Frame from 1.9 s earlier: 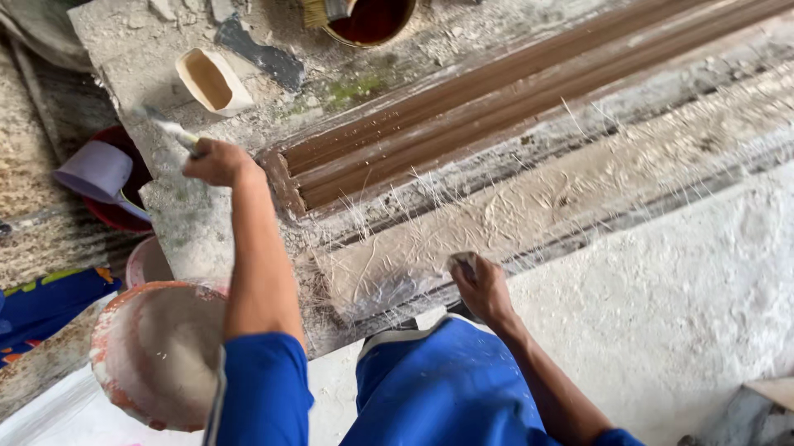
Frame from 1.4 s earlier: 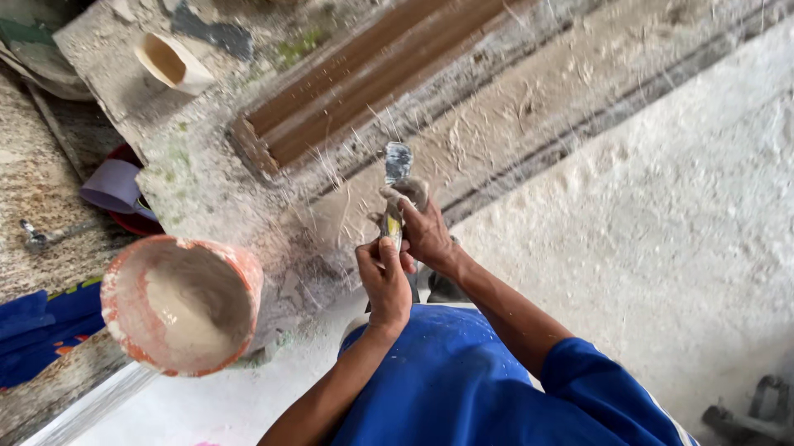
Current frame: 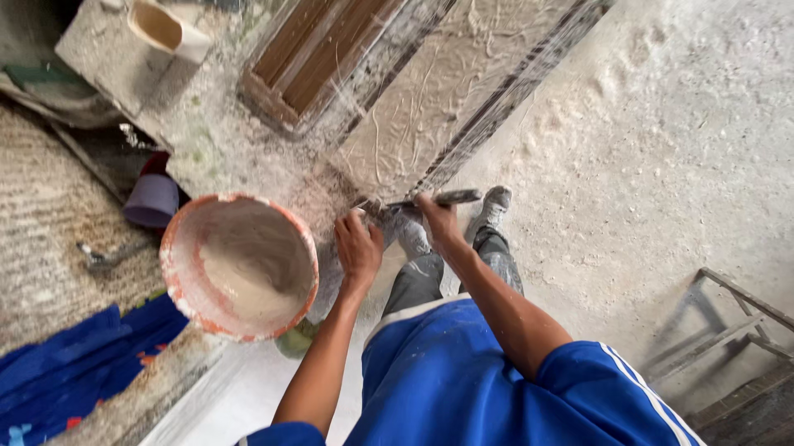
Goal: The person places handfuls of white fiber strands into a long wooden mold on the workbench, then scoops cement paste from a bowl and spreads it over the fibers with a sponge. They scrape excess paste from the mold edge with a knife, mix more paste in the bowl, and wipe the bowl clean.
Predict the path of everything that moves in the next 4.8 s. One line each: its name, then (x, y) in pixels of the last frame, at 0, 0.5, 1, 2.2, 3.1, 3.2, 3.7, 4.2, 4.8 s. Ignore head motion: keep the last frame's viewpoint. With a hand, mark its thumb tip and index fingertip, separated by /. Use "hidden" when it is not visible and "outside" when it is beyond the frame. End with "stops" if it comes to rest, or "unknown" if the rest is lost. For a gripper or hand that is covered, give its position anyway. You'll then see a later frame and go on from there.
putty knife with plaster-coated handle: (432, 199) (504, 195) (508, 206) (636, 25) outside outside outside outside outside
small black scraper: (416, 214) (473, 198) (474, 203) (596, 25) outside outside outside outside outside
left hand: (378, 215)/(368, 202) (418, 217)/(416, 193) (422, 139)/(409, 139) (523, 89)/(530, 78) outside outside outside outside outside
right hand: (410, 182)/(407, 184) (488, 166)/(478, 166) (496, 176)/(483, 177) outside outside outside outside outside outside

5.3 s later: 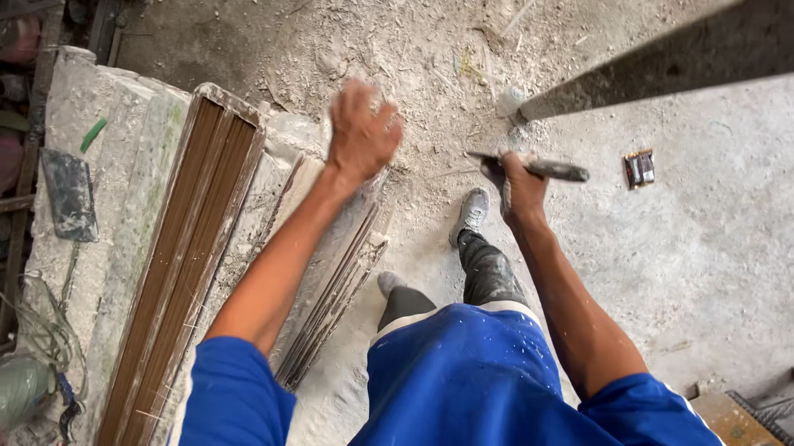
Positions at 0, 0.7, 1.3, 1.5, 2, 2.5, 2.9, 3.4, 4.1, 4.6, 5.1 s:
putty knife with plaster-coated handle: (533, 166) (474, 160) (441, 156) (434, 128) (263, 81) (238, 155) (183, 237) (146, 334) outside outside outside
small black scraper: (493, 171) (444, 177) (415, 177) (408, 156) (278, 116) hidden hidden hidden hidden hidden hidden
left hand: (398, 130)/(391, 137) (375, 206)/(354, 185) (358, 167)/(336, 146) (342, 156)/(318, 139) (317, 154)/(303, 156) (341, 157)/(312, 157) (305, 194)/(272, 192) (229, 310)/(215, 310) (168, 436)/(163, 422) outside outside
right hand: (501, 146)/(506, 150) (441, 158)/(445, 158) (414, 150)/(415, 152) (406, 132)/(408, 132) (277, 115)/(276, 103) (256, 174)/(259, 162) (195, 259)/(198, 247) (160, 343)/(164, 337) outside outside outside

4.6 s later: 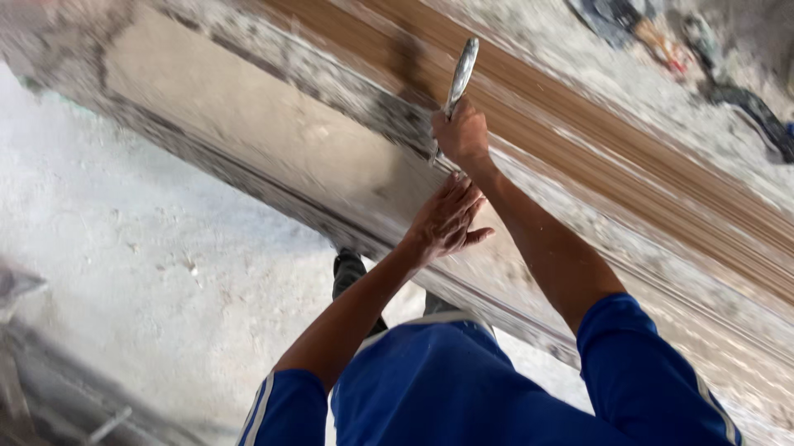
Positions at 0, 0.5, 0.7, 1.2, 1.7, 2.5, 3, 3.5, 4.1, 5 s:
putty knife with plaster-coated handle: (455, 93) outside (358, 46) outside outside (135, 41) outside outside stops
small black scraper: hidden hidden hidden hidden outside (113, 54) outside outside stops
left hand: (507, 230)/(485, 184) (318, 95)/(297, 66) (311, 125)/(295, 97) (313, 107)/(304, 63) outside (93, 45)/(107, 59) (42, 108)/(65, 115) outside outside outside
right hand: (430, 100)/(444, 102) (278, 2)/outside (329, 46)/(339, 47) outside outside (149, 32)/(142, 42) outside outside outside outside

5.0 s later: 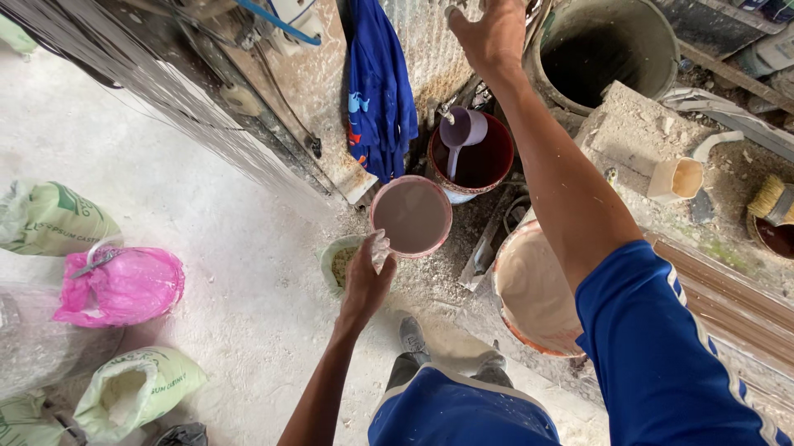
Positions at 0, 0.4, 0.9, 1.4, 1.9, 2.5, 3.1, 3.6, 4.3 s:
short piece of thin wire: hidden hidden hidden hidden (516, 97) (577, 401) (584, 335) (567, 347) (571, 347)
left hand: (392, 256)/(378, 230) (395, 264)/(380, 239) (401, 268)/(386, 246) (397, 276)/(383, 255) (430, 239)/(420, 222) (564, 399)/(555, 394) (610, 329)/(598, 325) (584, 343)/(576, 334) (574, 335)/(567, 317)
right hand: (449, 3)/outside (463, 3)/(479, 6) outside outside (508, 104)/(501, 100) (590, 416)/(594, 406) (567, 337)/(587, 302) (548, 345)/(570, 296) (583, 339)/(572, 344)

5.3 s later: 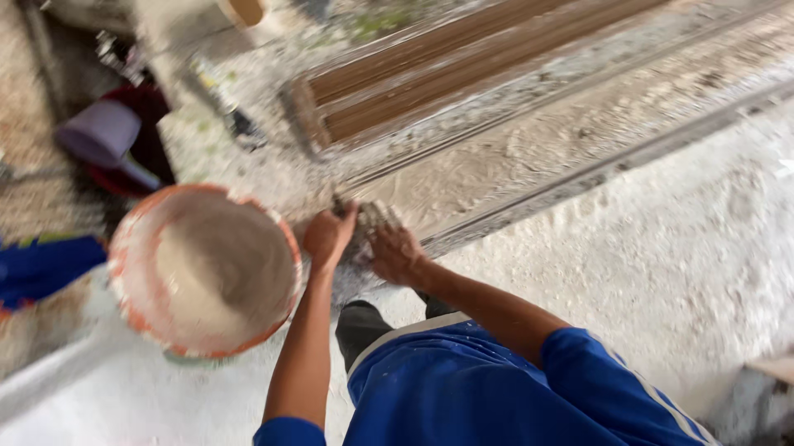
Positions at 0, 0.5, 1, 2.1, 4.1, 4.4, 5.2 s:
orange plastic mixing bowl: (206, 270) (206, 270) (206, 270) (206, 270) (206, 270) (206, 270) (162, 229)
short piece of thin wire: (341, 204) (333, 219) (333, 223) (338, 188) hidden hidden hidden
left hand: (362, 191)/(335, 219) (350, 210)/(331, 237) (350, 214)/(330, 248) (354, 196)/(343, 183) (390, 201)/(380, 183) (340, 256)/(338, 239) (136, 257)/(120, 246)
right hand: (347, 258)/(352, 221) (343, 270)/(344, 225) (374, 258)/(377, 213) (373, 240)/(362, 200) (409, 175)/(406, 176) (386, 165)/(387, 160) (242, 256)/(259, 243)

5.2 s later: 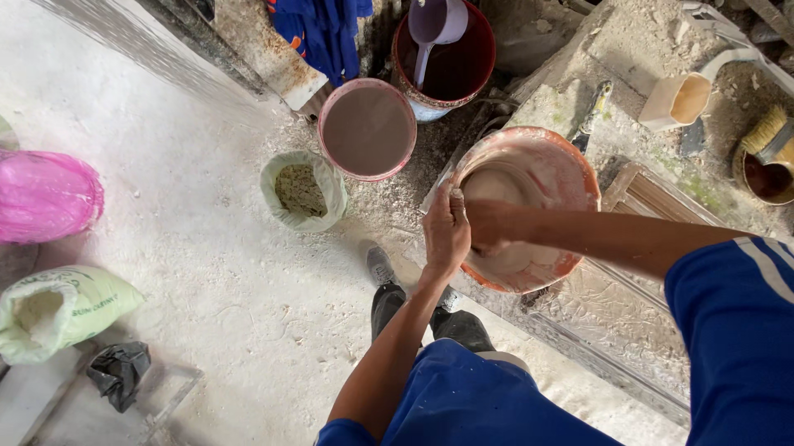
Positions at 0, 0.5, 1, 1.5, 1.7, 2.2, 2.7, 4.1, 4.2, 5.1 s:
orange plastic mixing bowl: (525, 208) (526, 214) (531, 220) (538, 223) (536, 225) (541, 230) (542, 228) (557, 229) (554, 228) (554, 222)
left hand: (462, 185)/(458, 165) (462, 192)/(455, 175) (466, 191)/(461, 173) (473, 190)/(467, 173) (468, 189)/(464, 174) (478, 188)/(471, 172) (478, 187)/(479, 172) (498, 171)/(504, 157) (505, 173)/(505, 158) (515, 180)/(488, 183)
right hand: (455, 233)/(463, 233) (455, 240)/(461, 242) (476, 240)/(484, 242) (485, 222)/(494, 225) (460, 239)/(466, 239) (480, 256)/(487, 255) (514, 261)/(520, 258) (488, 285)/(495, 277) (498, 254)/(506, 246) (589, 219)/(607, 229)

